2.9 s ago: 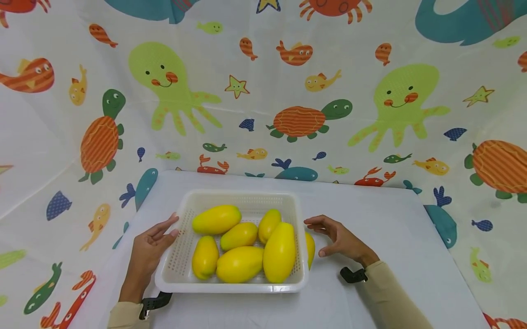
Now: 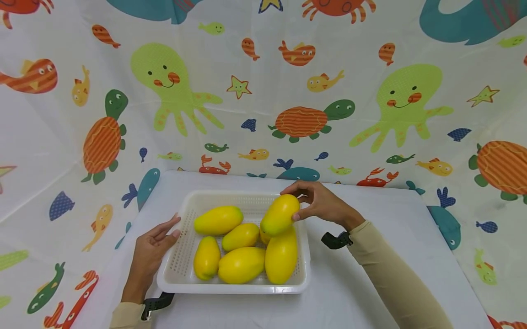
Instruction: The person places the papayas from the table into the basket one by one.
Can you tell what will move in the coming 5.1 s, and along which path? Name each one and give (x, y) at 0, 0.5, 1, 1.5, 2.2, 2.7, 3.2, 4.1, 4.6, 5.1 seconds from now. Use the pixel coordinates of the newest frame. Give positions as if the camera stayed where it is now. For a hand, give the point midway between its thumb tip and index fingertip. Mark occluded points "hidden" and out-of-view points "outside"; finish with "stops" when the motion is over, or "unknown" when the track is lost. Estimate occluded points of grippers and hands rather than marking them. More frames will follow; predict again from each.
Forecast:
yellow papaya: (280, 215) (258, 216) (249, 227) (250, 230) (254, 233) (261, 235) stops
white plastic basket: (236, 243) (236, 243) (236, 243) (236, 243) (236, 243) (236, 243) (236, 243) (244, 244) (252, 245) (261, 247)
left hand: (173, 225) (173, 225) (172, 225) (173, 225) (173, 224) (173, 225) (172, 225) (180, 225) (188, 225) (198, 224)
right hand: (281, 206) (259, 208) (249, 217) (250, 220) (255, 219) (272, 208) (293, 215) (301, 227) (308, 231) (318, 233)

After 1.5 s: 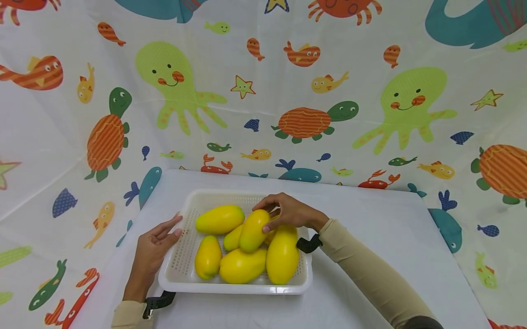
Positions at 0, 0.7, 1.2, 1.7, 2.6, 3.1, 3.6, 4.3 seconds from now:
yellow papaya: (254, 230) (259, 233) (266, 235) stops
white plastic basket: (238, 243) (238, 243) (238, 243) (238, 243) (246, 244) (254, 245) (263, 247) (281, 250)
left hand: (175, 224) (175, 223) (175, 224) (174, 224) (182, 224) (190, 224) (200, 224) (217, 224)
right hand: (252, 220) (257, 219) (275, 209) (295, 215) (303, 228) (310, 231) (320, 234) (337, 237)

